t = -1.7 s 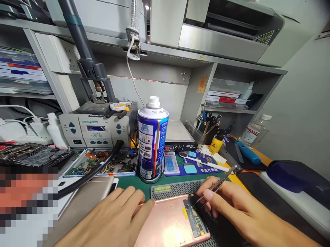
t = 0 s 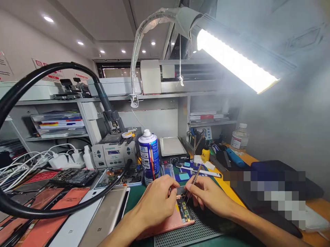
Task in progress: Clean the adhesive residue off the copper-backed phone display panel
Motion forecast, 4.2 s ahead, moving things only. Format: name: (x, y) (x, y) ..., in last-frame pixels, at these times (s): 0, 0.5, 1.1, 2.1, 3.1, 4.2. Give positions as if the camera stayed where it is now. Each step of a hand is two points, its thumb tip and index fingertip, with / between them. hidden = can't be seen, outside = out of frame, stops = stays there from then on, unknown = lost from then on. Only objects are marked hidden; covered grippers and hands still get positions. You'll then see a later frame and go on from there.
left hand: (174, 189)/(180, 191) (174, 193)/(180, 197) (175, 196)/(181, 200) (170, 198)/(177, 200) (171, 200)/(177, 204) (174, 205)/(178, 211)
right hand: (182, 185)/(187, 194) (183, 186)/(187, 195) (185, 185)/(188, 194) (181, 193)/(186, 205) (184, 186)/(191, 196) (185, 185)/(190, 197)

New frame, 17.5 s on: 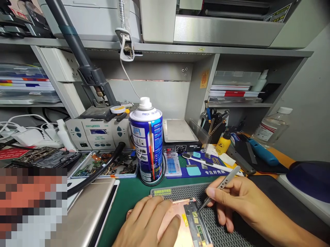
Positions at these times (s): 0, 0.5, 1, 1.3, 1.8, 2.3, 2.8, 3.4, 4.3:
metal tweezers: (220, 188) (219, 189) (219, 189) (220, 189) (221, 188) (220, 190) (220, 189) (212, 192) (211, 192)
right hand: (204, 193)/(209, 206) (204, 192)/(209, 205) (204, 192)/(209, 207) (204, 191)/(210, 207) (205, 191)/(210, 207) (203, 192)/(209, 208) (204, 192)/(209, 207) (195, 198)/(199, 207) (196, 192)/(200, 210)

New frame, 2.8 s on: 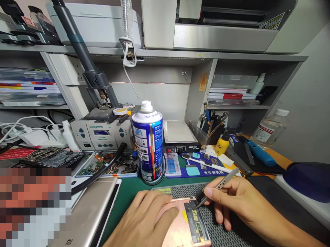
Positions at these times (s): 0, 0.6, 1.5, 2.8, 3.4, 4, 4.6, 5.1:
metal tweezers: (217, 188) (210, 190) (209, 191) (233, 204) (232, 206) (234, 206) (232, 206) (234, 209)
right hand: (202, 190)/(207, 205) (193, 196)/(197, 205) (195, 190)/(198, 208) (209, 208)/(222, 234) (209, 208)/(210, 224) (209, 207)/(210, 220) (210, 209)/(211, 224) (211, 211)/(211, 224)

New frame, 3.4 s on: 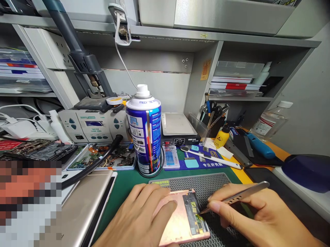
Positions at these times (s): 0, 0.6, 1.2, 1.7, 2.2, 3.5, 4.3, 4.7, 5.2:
left hand: (182, 242)/(174, 211) (184, 242)/(175, 209) (183, 241)/(174, 209) (181, 240)/(173, 207) (183, 243)/(174, 210) (181, 241)/(173, 210) (182, 238)/(174, 210) (179, 238)/(173, 211) (178, 236)/(172, 210)
right hand: (210, 201)/(210, 217) (210, 200)/(210, 212) (211, 202)/(212, 217) (212, 204)/(211, 217) (210, 201)/(209, 211) (212, 205)/(224, 229) (214, 208)/(212, 210) (214, 205)/(214, 211) (211, 202)/(228, 231)

